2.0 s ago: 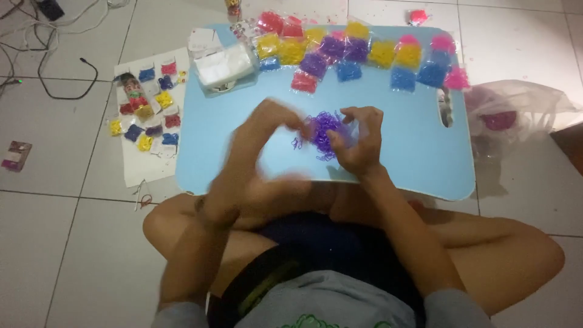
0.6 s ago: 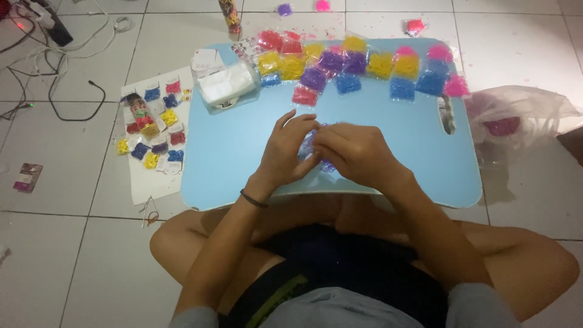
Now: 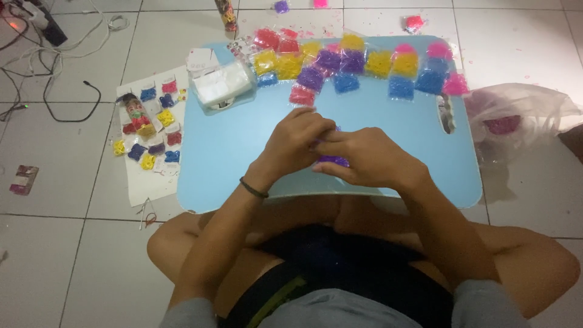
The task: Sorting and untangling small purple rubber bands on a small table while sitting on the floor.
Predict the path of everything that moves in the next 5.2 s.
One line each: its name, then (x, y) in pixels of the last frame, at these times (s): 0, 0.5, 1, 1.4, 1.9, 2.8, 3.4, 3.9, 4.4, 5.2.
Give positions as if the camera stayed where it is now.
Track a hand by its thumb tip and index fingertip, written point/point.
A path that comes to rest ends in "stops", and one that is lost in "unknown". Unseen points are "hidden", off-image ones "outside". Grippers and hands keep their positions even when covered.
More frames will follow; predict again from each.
left hand: (336, 143)/(334, 124) (329, 126)/(328, 117) (313, 132)/(309, 117) (314, 131)/(310, 117) (314, 130)/(307, 115) (314, 129)/(309, 114) (313, 134)/(310, 111) (311, 140)/(310, 112) (312, 130)/(308, 112) (312, 132)/(310, 116)
right hand: (320, 166)/(318, 156) (332, 153)/(323, 137) (340, 143)/(340, 136) (346, 132)/(344, 128) (344, 129)/(342, 126) (332, 119)/(329, 117) (300, 121)/(299, 124) (303, 128)/(298, 127) (358, 138)/(358, 122) (354, 130)/(350, 126)

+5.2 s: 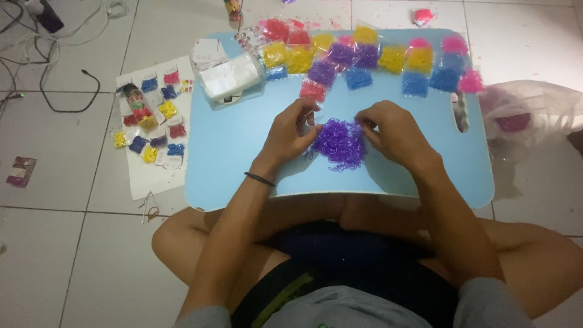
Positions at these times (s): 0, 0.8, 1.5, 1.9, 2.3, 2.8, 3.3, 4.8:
small clear bag of purple rubber bands: (304, 126) (307, 126) (307, 126) (307, 126) (307, 127) (306, 126) (303, 125) (291, 136)
left hand: (321, 125)/(319, 108) (325, 129)/(322, 111) (322, 132)/(321, 107) (322, 131)/(322, 106) (323, 130)/(322, 107) (323, 130)/(321, 106) (325, 127)/(320, 105) (310, 137)/(302, 126)
right hand: (364, 124)/(359, 119) (340, 114)/(335, 111) (316, 118)/(313, 116) (317, 120)/(311, 118) (309, 125)/(310, 123) (314, 121)/(310, 120) (313, 124)/(310, 118) (366, 142)/(366, 133)

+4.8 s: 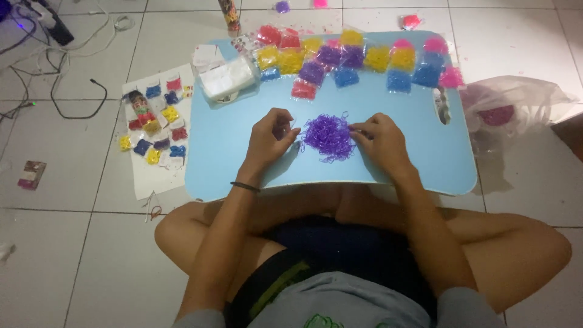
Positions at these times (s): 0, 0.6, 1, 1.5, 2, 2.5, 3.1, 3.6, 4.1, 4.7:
right hand: (354, 136)/(354, 128) (345, 113)/(347, 115) (296, 126)/(297, 124) (342, 125)/(344, 117) (353, 123)/(354, 122) (350, 118)/(346, 117) (291, 127)/(287, 123) (334, 111)/(336, 103) (343, 131)/(341, 122) (353, 117)/(349, 115)

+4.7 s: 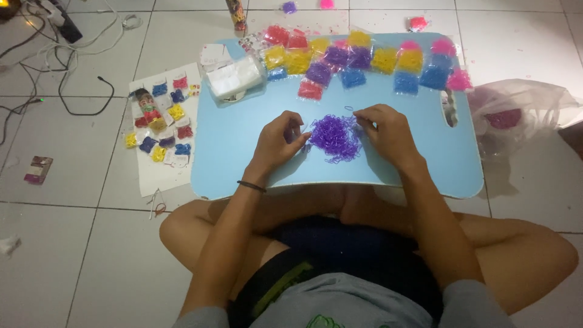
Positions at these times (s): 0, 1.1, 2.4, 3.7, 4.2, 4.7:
right hand: (360, 119)/(355, 117) (352, 118)/(348, 113) (299, 127)/(289, 125) (377, 53)/(380, 35) (394, 110)/(385, 85) (354, 136)/(362, 116)

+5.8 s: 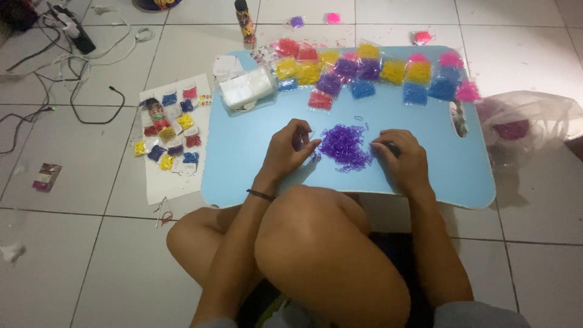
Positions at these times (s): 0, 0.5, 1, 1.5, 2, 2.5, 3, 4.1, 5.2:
right hand: (374, 145)/(375, 146) (387, 140)/(385, 136) (384, 138)/(386, 136) (316, 135)/(309, 132) (309, 138)/(304, 133) (383, 143)/(389, 134) (371, 147)/(372, 146) (384, 138)/(377, 132) (383, 139)/(381, 135)

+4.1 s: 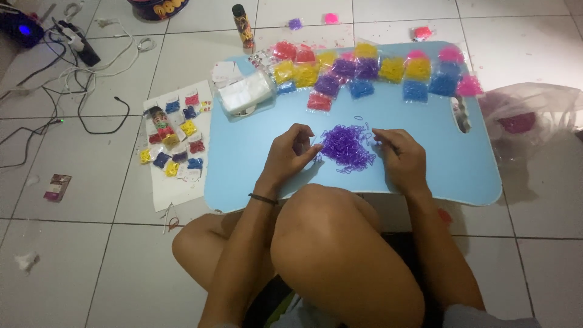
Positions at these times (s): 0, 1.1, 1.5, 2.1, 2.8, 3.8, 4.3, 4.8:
right hand: (383, 136)/(375, 131) (382, 138)/(379, 133) (346, 131)/(346, 127) (310, 141)/(302, 135) (361, 141)/(368, 132) (383, 146)/(383, 145) stops

